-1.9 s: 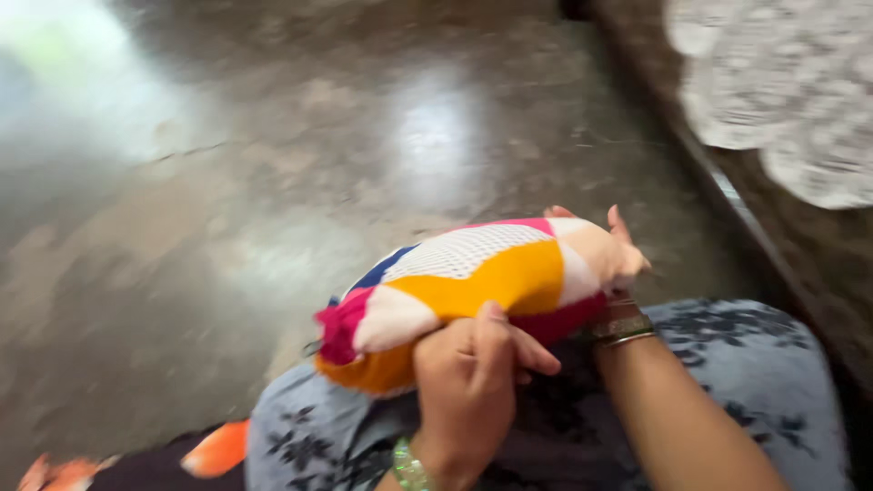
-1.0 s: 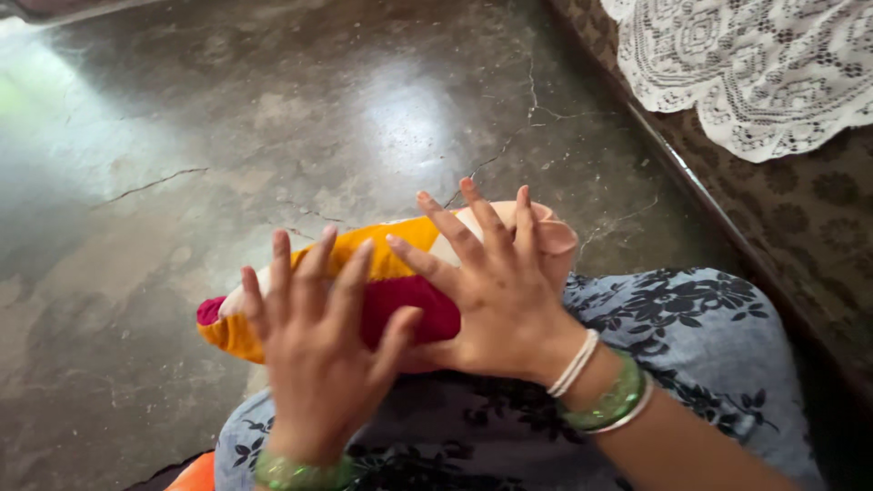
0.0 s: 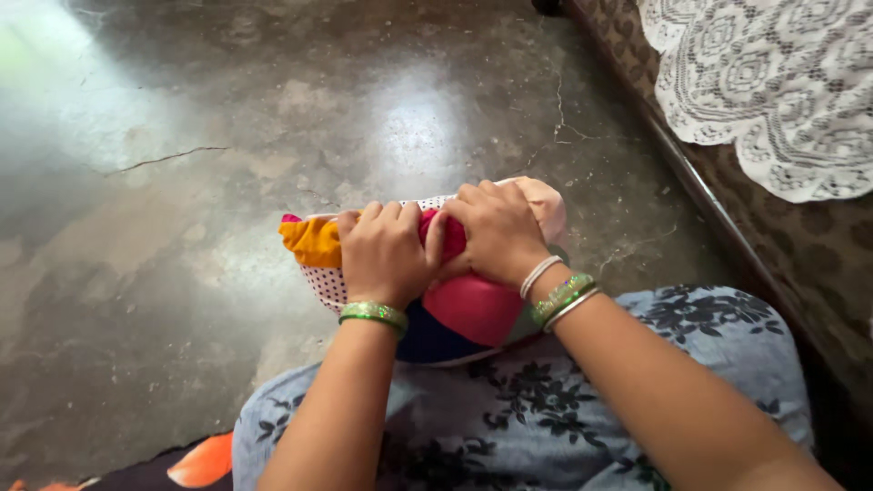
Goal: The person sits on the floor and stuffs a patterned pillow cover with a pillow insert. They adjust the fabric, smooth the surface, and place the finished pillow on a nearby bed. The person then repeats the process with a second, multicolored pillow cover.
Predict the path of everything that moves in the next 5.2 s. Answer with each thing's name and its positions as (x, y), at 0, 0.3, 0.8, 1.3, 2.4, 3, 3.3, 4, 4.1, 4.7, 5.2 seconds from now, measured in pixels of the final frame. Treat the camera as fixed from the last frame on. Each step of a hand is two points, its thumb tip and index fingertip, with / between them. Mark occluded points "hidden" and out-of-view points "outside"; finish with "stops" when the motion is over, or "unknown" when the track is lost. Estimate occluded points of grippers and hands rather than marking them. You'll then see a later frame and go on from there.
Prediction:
multicolored patchwork pillow: (430, 270) (449, 296) (453, 299) (451, 272) (450, 277) (449, 267) (447, 290) (452, 290) (453, 276) (455, 285) (455, 302)
left hand: (444, 216)/(416, 226) (480, 300)/(442, 283) (444, 346)/(404, 266) (419, 210)/(377, 225) (520, 260)/(468, 218) (476, 190)/(436, 189) (510, 260)/(457, 246) (509, 255)/(461, 253) (494, 221)/(451, 223) (493, 236)/(451, 235) (508, 255)/(463, 260)
right hand: (434, 276)/(450, 223) (471, 333)/(478, 265) (532, 359)/(496, 236) (450, 242)/(477, 212) (473, 346)/(477, 210) (441, 247)/(474, 155) (473, 319)/(486, 234) (471, 334)/(492, 234) (460, 294)/(490, 205) (464, 305)/(476, 215) (480, 299)/(501, 260)

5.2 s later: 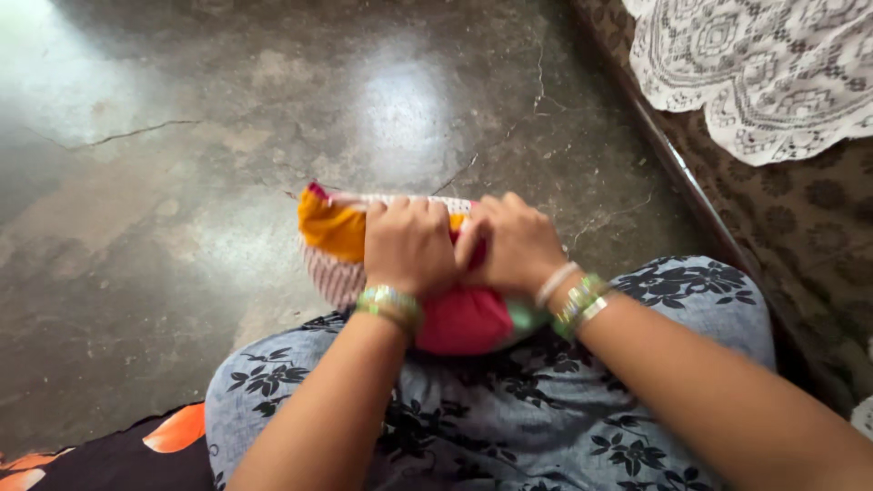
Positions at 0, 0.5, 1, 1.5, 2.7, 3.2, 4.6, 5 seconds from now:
multicolored patchwork pillow: (430, 273) (418, 276) (436, 275) (436, 267) (443, 259) (454, 272) (447, 246) (412, 234)
left hand: (480, 225)/(437, 231) (335, 216)/(298, 205) (383, 231)/(379, 225) (366, 184)/(362, 202) (391, 198)/(346, 178) (460, 302)/(429, 222) (516, 236)/(479, 192) (422, 163)/(396, 180)
right hand: (454, 270)/(474, 232) (477, 293)/(486, 211) (490, 310)/(476, 211) (447, 238)/(469, 212) (405, 291)/(403, 190) (455, 327)/(445, 229) (491, 157)/(506, 192) (496, 231)/(505, 201)

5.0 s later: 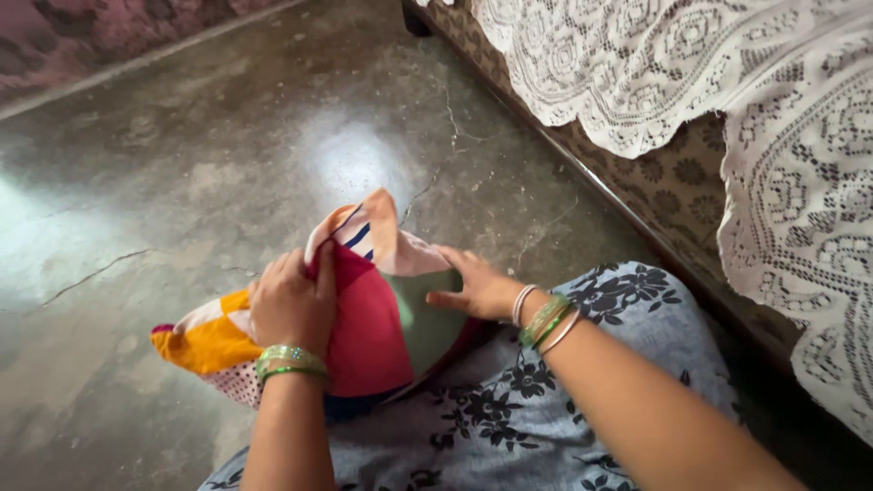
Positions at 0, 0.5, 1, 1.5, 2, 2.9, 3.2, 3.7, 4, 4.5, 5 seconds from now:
multicolored patchwork pillow: (348, 311) (333, 312) (349, 306) (342, 372) (368, 327) (380, 340) (383, 339) (378, 348) (391, 350) (402, 332) (404, 320)
left hand: (332, 247)/(314, 267) (278, 249)/(279, 267) (221, 347)/(259, 328) (175, 338)/(196, 318) (341, 297)/(316, 321) (311, 311)/(297, 299) (337, 289)/(314, 286) (333, 297)/(321, 297) (405, 322)/(384, 319) (403, 263)/(394, 290) (396, 243)/(391, 261)
right hand: (433, 283)/(440, 247) (462, 241)/(454, 260) (475, 158)/(494, 193) (398, 270)/(427, 288) (415, 214)/(449, 235) (385, 321)/(373, 263) (365, 316)/(374, 276) (402, 266)/(410, 270) (461, 394)/(427, 295) (416, 375)/(420, 267) (397, 328)/(406, 245)

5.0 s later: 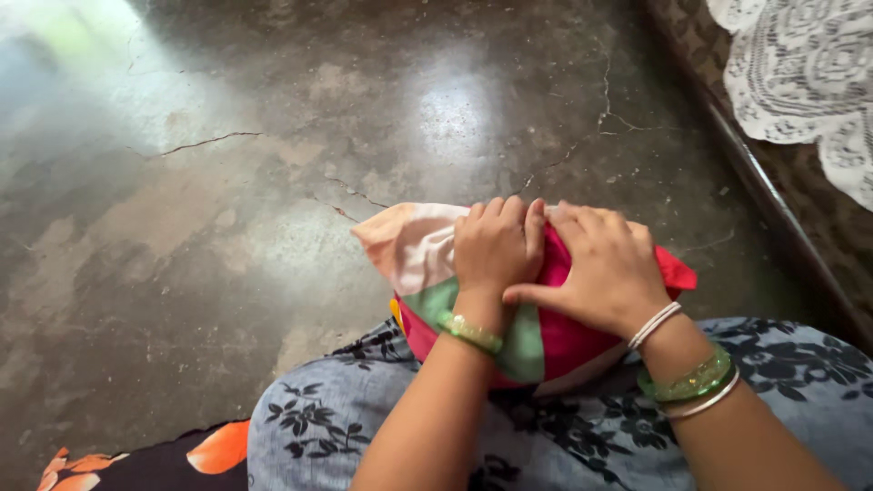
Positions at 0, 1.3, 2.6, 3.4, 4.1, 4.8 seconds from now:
multicolored patchwork pillow: (521, 293) (535, 286) (541, 291) (565, 335) (537, 285) (549, 355)
left hand: (541, 205)/(523, 223) (506, 227)/(486, 245) (435, 222)/(429, 228) (480, 295)/(441, 244) (466, 206)/(451, 198) (510, 341)/(457, 329)
right hand: (513, 301)/(549, 210) (514, 309)/(555, 228) (468, 303)/(524, 258) (604, 368)/(577, 254) (565, 200)/(588, 195) (619, 235)/(581, 252)

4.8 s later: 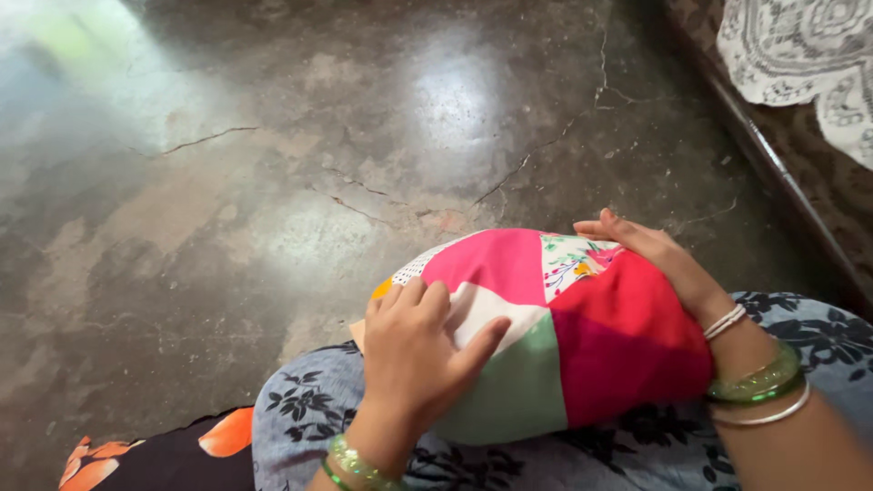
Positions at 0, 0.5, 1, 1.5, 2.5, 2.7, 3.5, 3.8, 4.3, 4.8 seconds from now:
multicolored patchwork pillow: (543, 334) (517, 273) (525, 304) (527, 320) (537, 318) (538, 325) (516, 262) (513, 273) (489, 279) (494, 286)
left hand: (499, 321)/(448, 312) (483, 204)/(458, 207) (498, 256)/(463, 252) (580, 331)/(512, 280) (581, 311)/(518, 315) (603, 383)/(520, 370) (515, 216)/(491, 234) (517, 230)/(489, 248) (367, 231)/(353, 210) (446, 225)/(426, 239)
right hand: (611, 212)/(577, 232) (599, 160)/(572, 187) (608, 211)/(584, 226) (607, 217)/(598, 241) (627, 210)/(606, 210) (600, 223)/(583, 221) (652, 170)/(601, 186) (623, 250)/(626, 200) (562, 314)/(578, 185) (504, 256)/(544, 228)

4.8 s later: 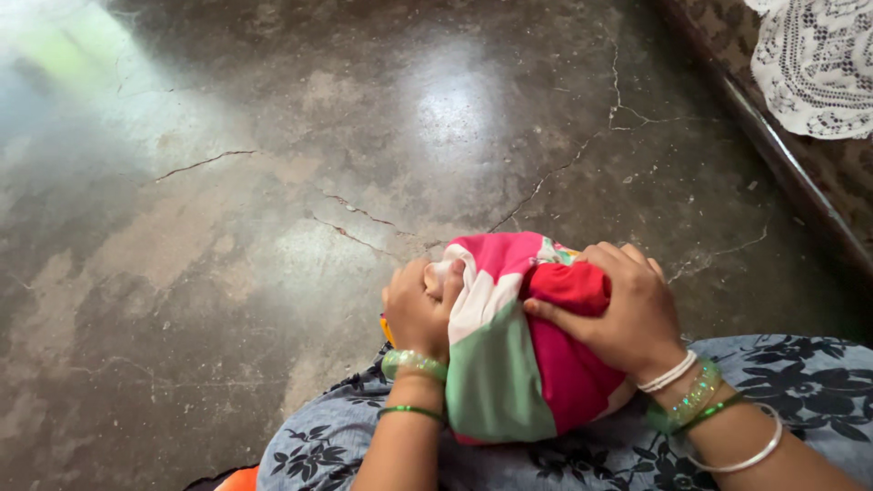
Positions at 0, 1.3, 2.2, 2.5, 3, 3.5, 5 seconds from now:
multicolored patchwork pillow: (516, 338) (572, 340) (578, 379) (575, 344) (559, 323) (588, 359) (566, 377)
left hand: (460, 265)/(437, 279) (564, 379)/(519, 299) (526, 378)/(470, 273) (544, 329)/(495, 276) (500, 239)/(473, 254) (548, 422)/(513, 282) (529, 450)/(508, 325)
right hand: (529, 310)/(572, 277) (605, 382)/(570, 249) (598, 473)/(571, 321) (574, 408)/(569, 267) (535, 316)/(581, 259) (657, 442)/(601, 263) (581, 467)/(541, 287)

